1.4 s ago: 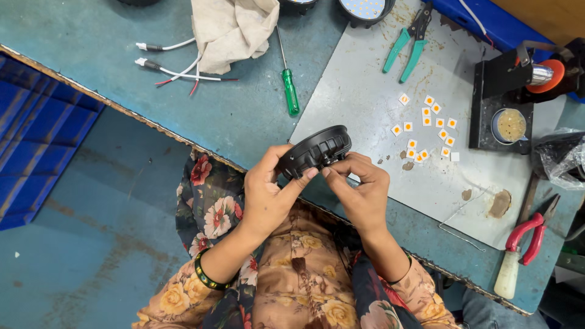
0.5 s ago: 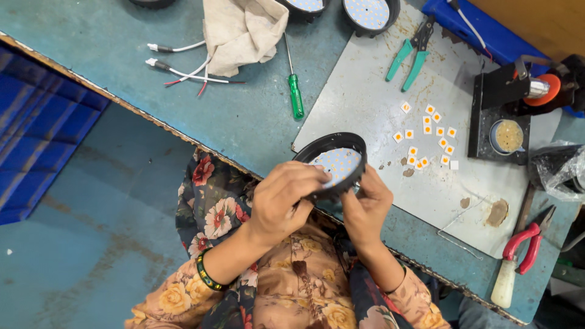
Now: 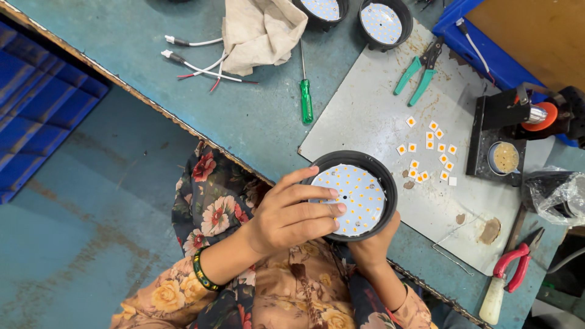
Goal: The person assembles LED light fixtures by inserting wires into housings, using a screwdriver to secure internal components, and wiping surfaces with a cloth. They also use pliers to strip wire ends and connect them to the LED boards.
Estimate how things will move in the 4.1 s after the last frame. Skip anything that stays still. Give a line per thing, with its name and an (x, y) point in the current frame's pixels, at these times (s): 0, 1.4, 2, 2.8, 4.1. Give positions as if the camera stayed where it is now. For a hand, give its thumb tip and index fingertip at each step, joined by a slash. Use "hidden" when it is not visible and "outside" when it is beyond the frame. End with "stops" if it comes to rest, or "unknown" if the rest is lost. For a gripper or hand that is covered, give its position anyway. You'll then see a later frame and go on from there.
black round LED housing (first): (350, 196) (356, 198) (357, 199) (352, 192) (368, 95)
left hand: (331, 226)/(332, 223) (334, 234)/(334, 231) (333, 235)/(333, 232) (331, 220)/(331, 221) (358, 118)/(370, 111)
right hand: (343, 213)/(355, 196) (353, 217)/(379, 190) (350, 214)/(375, 189) (352, 216)/(353, 202) (368, 177)/(381, 153)

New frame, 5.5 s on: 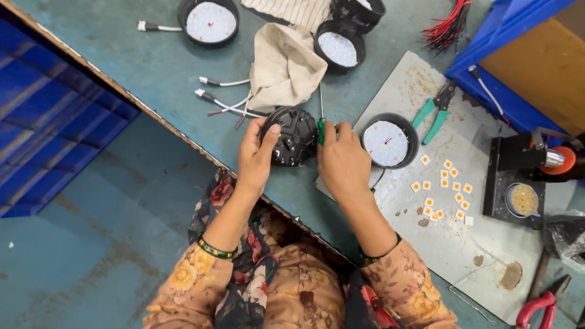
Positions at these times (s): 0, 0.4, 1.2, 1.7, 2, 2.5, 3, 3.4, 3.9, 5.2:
black round LED housing (second): (290, 136) (288, 141) (291, 149) (297, 155) (340, 200) (331, 195) (328, 191) (326, 190) (273, 146) (339, 206)
green-handled screwdriver: (322, 120) (349, 181) (334, 221) (334, 228) (346, 215) (336, 212) (334, 207) (337, 218) (410, 262) (400, 72)
left hand: (276, 127)/(279, 123) (293, 142)/(282, 125) (293, 139)/(286, 130) (302, 157)/(291, 151) (344, 204)/(329, 193) (329, 206)/(322, 186) (325, 204)/(317, 188) (320, 197)/(314, 185) (277, 159)/(261, 141) (335, 227)/(328, 204)
right hand: (319, 144)/(327, 119) (367, 197)/(362, 181) (348, 253)/(343, 230) (356, 266)/(352, 241) (365, 244)/(351, 222) (353, 241)/(342, 219) (350, 237)/(337, 218) (355, 254)/(343, 232) (414, 274)/(410, 250) (340, 221)/(358, 180)

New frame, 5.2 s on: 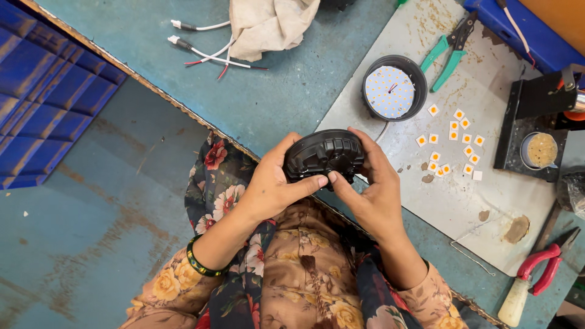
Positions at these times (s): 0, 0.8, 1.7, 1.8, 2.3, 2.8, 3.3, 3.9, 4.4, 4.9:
black round LED housing (second): (324, 157) (312, 143) (322, 110) (322, 112) (329, 119) (334, 121) (336, 123) (337, 128) (344, 136) (375, 183)
white connector cable (second): (212, 58) (212, 58) (263, 26) (300, 18) (387, 164) (368, 151) (367, 152) (368, 159) (367, 166) hidden
left hand: (325, 181)/(317, 157) (297, 131)/(303, 123) (315, 115)/(315, 103) (314, 116)/(314, 104) (318, 130)/(319, 115) (323, 140)/(320, 123) (325, 145)/(323, 130) (330, 157)/(325, 139) (332, 167)/(329, 149) (340, 211)/(349, 209)
right hand: (331, 176)/(351, 129) (390, 127)/(374, 125) (280, 24)/(282, 12) (336, 19)/(346, 5) (384, 140)/(379, 133) (352, 144)/(356, 137) (351, 143)/(355, 138) (354, 146)/(358, 146) (358, 155)/(360, 152) (384, 199)/(396, 174)

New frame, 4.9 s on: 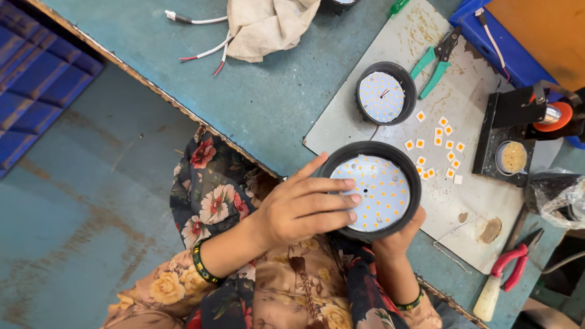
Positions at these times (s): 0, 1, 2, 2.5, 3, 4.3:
black round LED housing (second): (369, 190) (380, 209) (361, 194) (353, 181) (352, 123) (377, 106)
beige cloth: (270, 26) (270, 26) (270, 26) (270, 26) (270, 26) outside
white connector cable (second): hidden hidden hidden (346, 233) (376, 168) (381, 143)
left hand: (337, 219)/(349, 217) (343, 237)/(353, 235) (330, 219)/(342, 218) (318, 201)/(332, 200) (327, 149)/(344, 141) outside
right hand: (375, 205)/(385, 182) (390, 207)/(372, 183) (369, 216)/(367, 204) (364, 193)/(349, 184) (365, 173)/(370, 157) (375, 176)/(388, 163)

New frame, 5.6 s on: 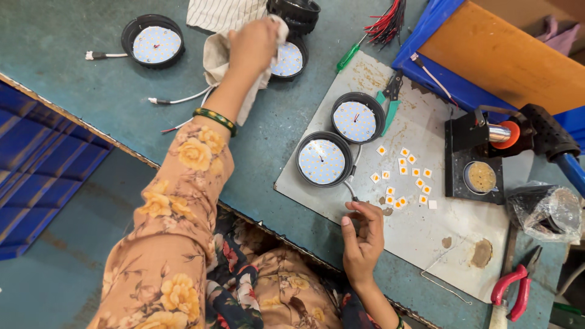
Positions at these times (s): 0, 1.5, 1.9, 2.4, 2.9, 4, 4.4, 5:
black round LED housing (third): (287, 58) (286, 70) (264, 100) (280, 154) (294, 167) (250, 156) (252, 162) (254, 168)
stack of black LED housings: (293, 13) (293, 13) (254, 65) (243, 98) stops
green-handled screwdriver: (355, 48) (355, 48) (355, 48) (355, 48) (355, 48) (361, 62) (342, 201) (312, 222)
beige cloth: (236, 66) (227, 68) (199, 111) (220, 174) (186, 159) stops
left hand: (277, 25)/(271, 32) (275, 83)/(279, 73) (252, 86)/(254, 81) (249, 131)/(267, 128) (237, 150)/(231, 122) (251, 159)/(252, 148) (255, 170)/(253, 155) (259, 176)/(256, 165)
right hand: (346, 219)/(355, 205) (342, 224)/(349, 210) (328, 199)/(333, 184) (298, 171)/(309, 143) (314, 175)/(315, 158) (357, 53)/(359, 51) (352, 231)/(351, 205) (331, 258)/(324, 236)

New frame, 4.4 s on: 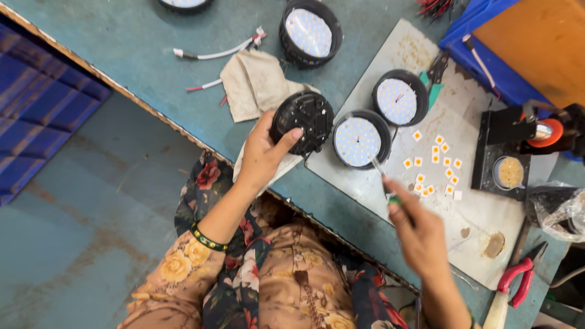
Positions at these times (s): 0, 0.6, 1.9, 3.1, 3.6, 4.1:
black round LED housing (third): (303, 122) (304, 128) (349, 191) (339, 201) (343, 216) (351, 209)
green-handled screwdriver: (382, 174) (349, 192) (340, 182) (332, 192) (336, 203) (344, 196)
beige cloth: (259, 101) (259, 101) (259, 101) (282, 130) (272, 123) (270, 120)
left hand: (299, 132)/(295, 115) (302, 139)/(297, 126) (332, 216)/(340, 200) (295, 133)/(301, 132) (282, 113)/(276, 117) (278, 161)/(279, 127)
right hand: (390, 205)/(391, 178) (366, 229)/(362, 207) (355, 212)/(350, 216) (352, 221)/(348, 227) (354, 234)/(352, 244) (361, 227)/(355, 236)

